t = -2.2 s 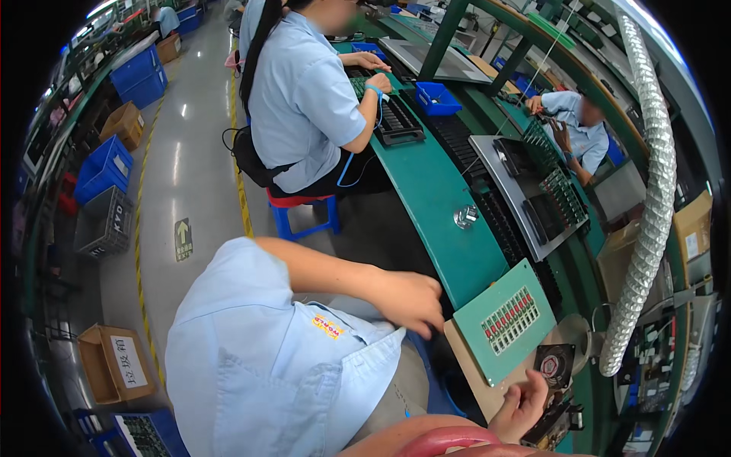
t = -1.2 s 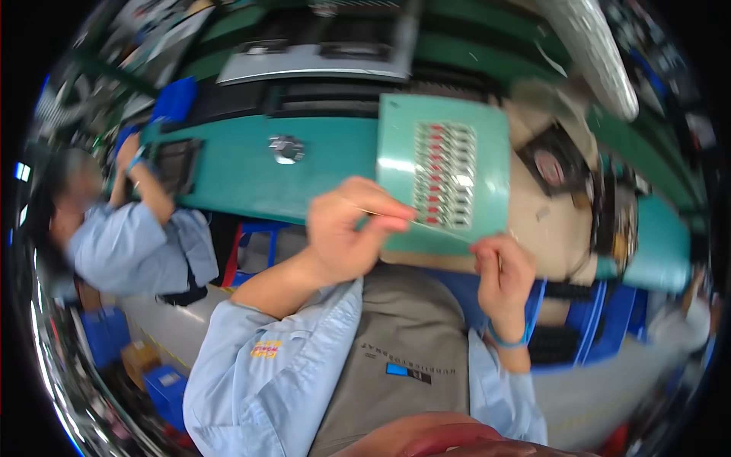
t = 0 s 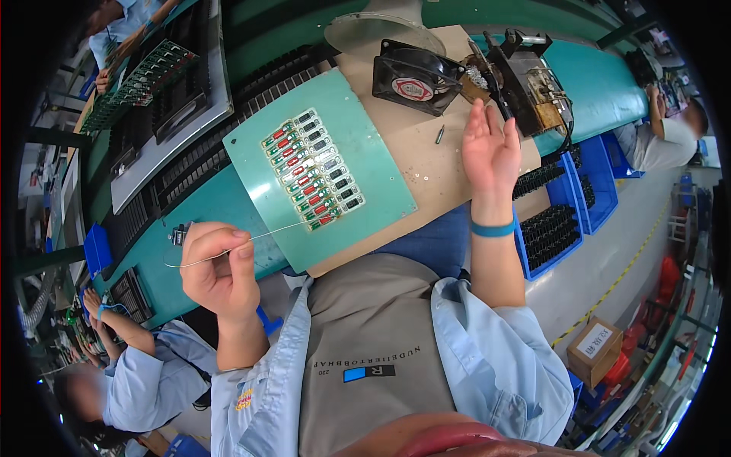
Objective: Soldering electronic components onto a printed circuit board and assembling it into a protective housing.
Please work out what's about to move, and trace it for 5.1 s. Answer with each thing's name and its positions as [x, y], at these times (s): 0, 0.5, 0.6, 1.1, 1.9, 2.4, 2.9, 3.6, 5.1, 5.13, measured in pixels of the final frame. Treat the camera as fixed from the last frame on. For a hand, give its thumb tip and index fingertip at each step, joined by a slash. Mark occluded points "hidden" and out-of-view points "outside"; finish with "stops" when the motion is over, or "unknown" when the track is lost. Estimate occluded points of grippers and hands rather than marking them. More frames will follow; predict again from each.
thin silver solder wire: [244, 242] [241, 240] [249, 239] [258, 240] [185, 222] [188, 165] [214, 143] [215, 162] hidden hidden
black-handled soldering iron: [495, 91] [536, 114] [544, 125] [550, 149] [539, 156] [445, 148] [415, 133] [393, 113] hidden hidden
left hand: [244, 241]/[235, 237] [244, 240]/[237, 236] [251, 239]/[244, 235] [260, 239]/[257, 234] [191, 219]/[184, 215] [195, 168]/[192, 162] [226, 151]/[223, 144] [229, 157]/[225, 155] [300, 151]/[302, 133] [308, 147]/[310, 129]
right hand: [507, 119]/[488, 104] [553, 153]/[546, 128] [560, 164]/[556, 138] [554, 168]/[558, 143] [562, 182]/[569, 161] [534, 182]/[522, 141] [490, 151]/[481, 128] [452, 118]/[442, 110] [443, 129]/[443, 104] [441, 128]/[441, 103]

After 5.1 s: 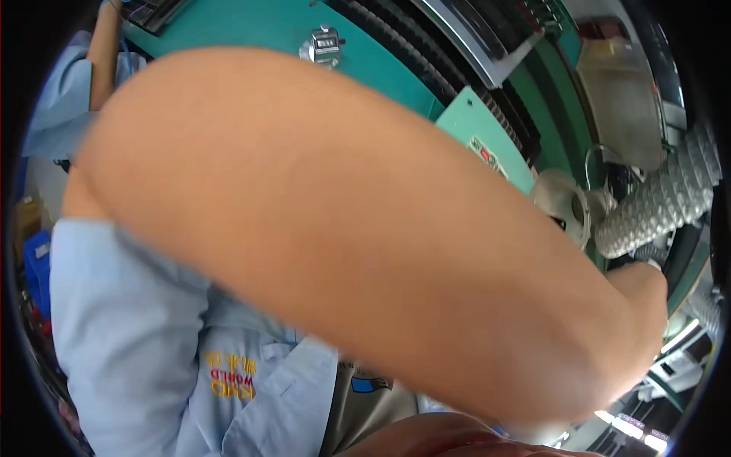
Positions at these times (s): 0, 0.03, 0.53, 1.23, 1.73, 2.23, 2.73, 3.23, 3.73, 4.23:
thin silver solder wire: hidden hidden hidden hidden hidden hidden [476, 111] [495, 96] [514, 116] [509, 107]
black-handled soldering iron: hidden hidden [526, 251] [553, 252] [540, 261] [535, 259] [522, 273] [522, 275] [507, 270] [483, 242]
left hand: [536, 235]/[542, 228] [533, 235]/[541, 228] [552, 286]/[565, 279] [492, 281]/[500, 273] [479, 260]/[485, 253] [441, 171]/[450, 165] [469, 138]/[479, 136] [488, 105]/[501, 102] [503, 104]/[518, 110] [508, 129]/[517, 128]
right hand: [510, 270]/[523, 258] [511, 269]/[524, 257] [530, 287]/[533, 276] [529, 285]/[539, 274] [535, 287]/[540, 272] [527, 289]/[535, 274] [514, 296]/[526, 279] [513, 308]/[527, 283] [499, 293]/[514, 279] [460, 256]/[485, 249]

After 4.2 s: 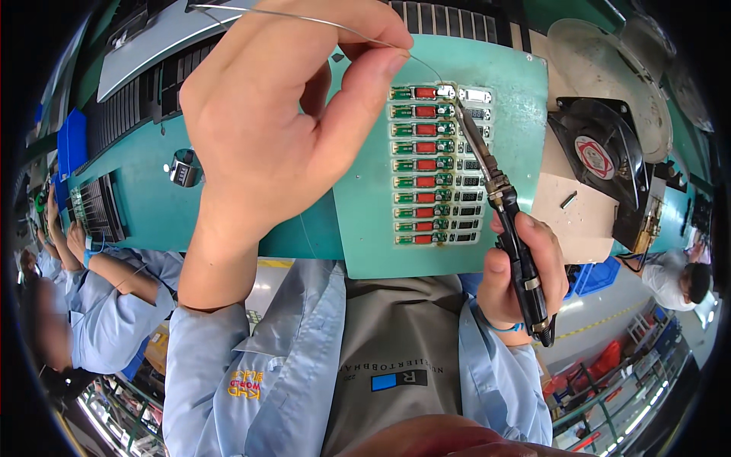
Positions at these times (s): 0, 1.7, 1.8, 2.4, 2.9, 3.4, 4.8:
thin silver solder wire: [340, 25] [344, 53] [338, 52] [323, 75] [343, 72] [337, 86] [320, 85]
black-handled soldering iron: [507, 209] [501, 207] [500, 207] [519, 229] [503, 224] [502, 227] [514, 242]
left hand: [385, 51]/[390, 38] [395, 73]/[399, 53] [391, 71]/[396, 52] [379, 86]/[390, 66] [396, 99]/[405, 76] [395, 109]/[409, 83] [385, 108]/[393, 92]
right hand: [478, 249]/[515, 218] [475, 251]/[511, 218] [475, 252]/[512, 218] [492, 283]/[534, 247] [480, 267]/[516, 235] [484, 284]/[520, 240] [489, 314]/[531, 265]

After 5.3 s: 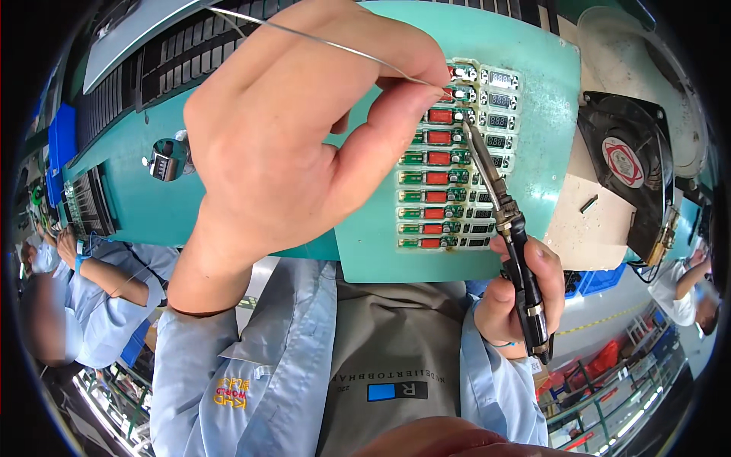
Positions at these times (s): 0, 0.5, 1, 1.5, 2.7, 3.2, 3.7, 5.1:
thin silver solder wire: [348, 50] [360, 51] [349, 52] [346, 100] [358, 87] [368, 95] [372, 101] [376, 120]
black-handled soldering iron: [512, 228] [513, 229] [518, 232] [516, 250] [514, 244] [513, 257] [505, 250] [503, 264]
left hand: [411, 86]/[408, 78] [418, 85]/[411, 87] [419, 83]/[417, 71] [419, 117]/[431, 98] [425, 109]/[430, 99] [423, 123]/[437, 118] [414, 133]/[431, 127] [419, 151]/[436, 148]
right hand: [483, 278]/[525, 245] [486, 279]/[526, 248] [491, 290]/[533, 252] [492, 311]/[535, 267] [492, 305]/[530, 262] [491, 317]/[533, 273] [482, 295]/[519, 268] [480, 316]/[519, 278]

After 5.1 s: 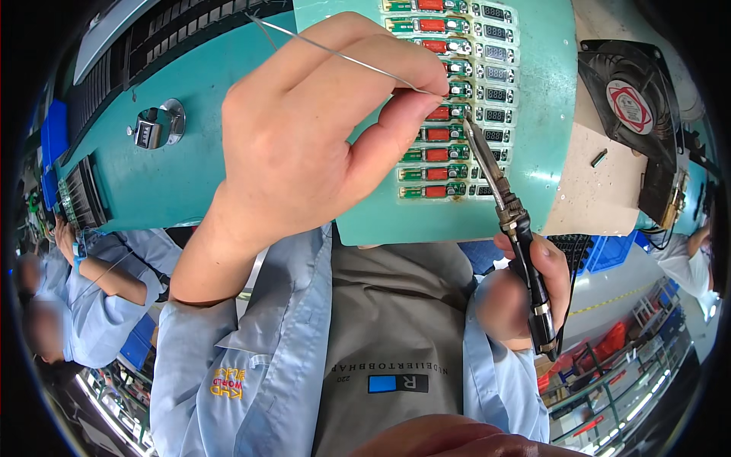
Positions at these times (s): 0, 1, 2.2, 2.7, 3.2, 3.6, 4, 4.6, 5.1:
thin silver solder wire: [360, 63] [359, 52] [381, 84] [373, 74] [371, 89] [374, 93] [378, 101] [372, 97] [364, 109]
black-handled soldering iron: [516, 228] [519, 227] [511, 237] [511, 237] [514, 251] [508, 247] [504, 250] [503, 248] [510, 259]
left hand: [412, 96]/[429, 86] [414, 87]/[426, 82] [427, 121]/[447, 111] [421, 109]/[437, 101] [420, 124]/[433, 120] [418, 129]/[429, 129] [417, 136]/[436, 131] [420, 129]/[432, 123] [417, 142]/[429, 136]
right hand: [496, 289]/[535, 243] [496, 289]/[534, 245] [490, 295]/[529, 253] [488, 302]/[530, 254] [488, 314]/[531, 270] [482, 309]/[524, 264] [483, 305]/[522, 264] [480, 306]/[519, 264] [481, 313]/[523, 280]

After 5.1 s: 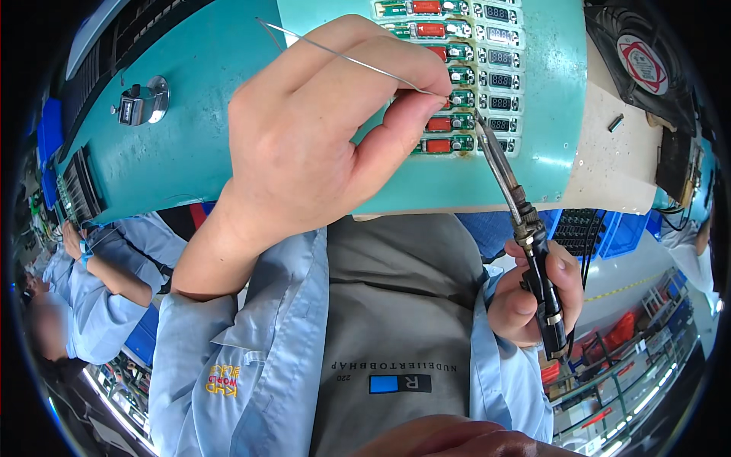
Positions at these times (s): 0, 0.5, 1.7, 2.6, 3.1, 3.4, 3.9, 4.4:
thin silver solder wire: [358, 62] [363, 44] [361, 58] [374, 65] [369, 66] [366, 67] [378, 76] [388, 80]
black-handled soldering iron: [531, 236] [523, 225] [523, 236] [512, 234] [513, 234] [526, 246] [512, 248] [508, 247]
left hand: [421, 97]/[435, 87] [424, 82]/[437, 78] [420, 99]/[433, 93] [418, 102]/[433, 100] unknown
right hand: [500, 300]/[546, 261] [500, 284]/[542, 246] [495, 300]/[539, 262] [491, 296]/[531, 251] [490, 298]/[531, 254] [496, 305]/[542, 270] [487, 303]/[528, 268] [482, 301]/[522, 265]

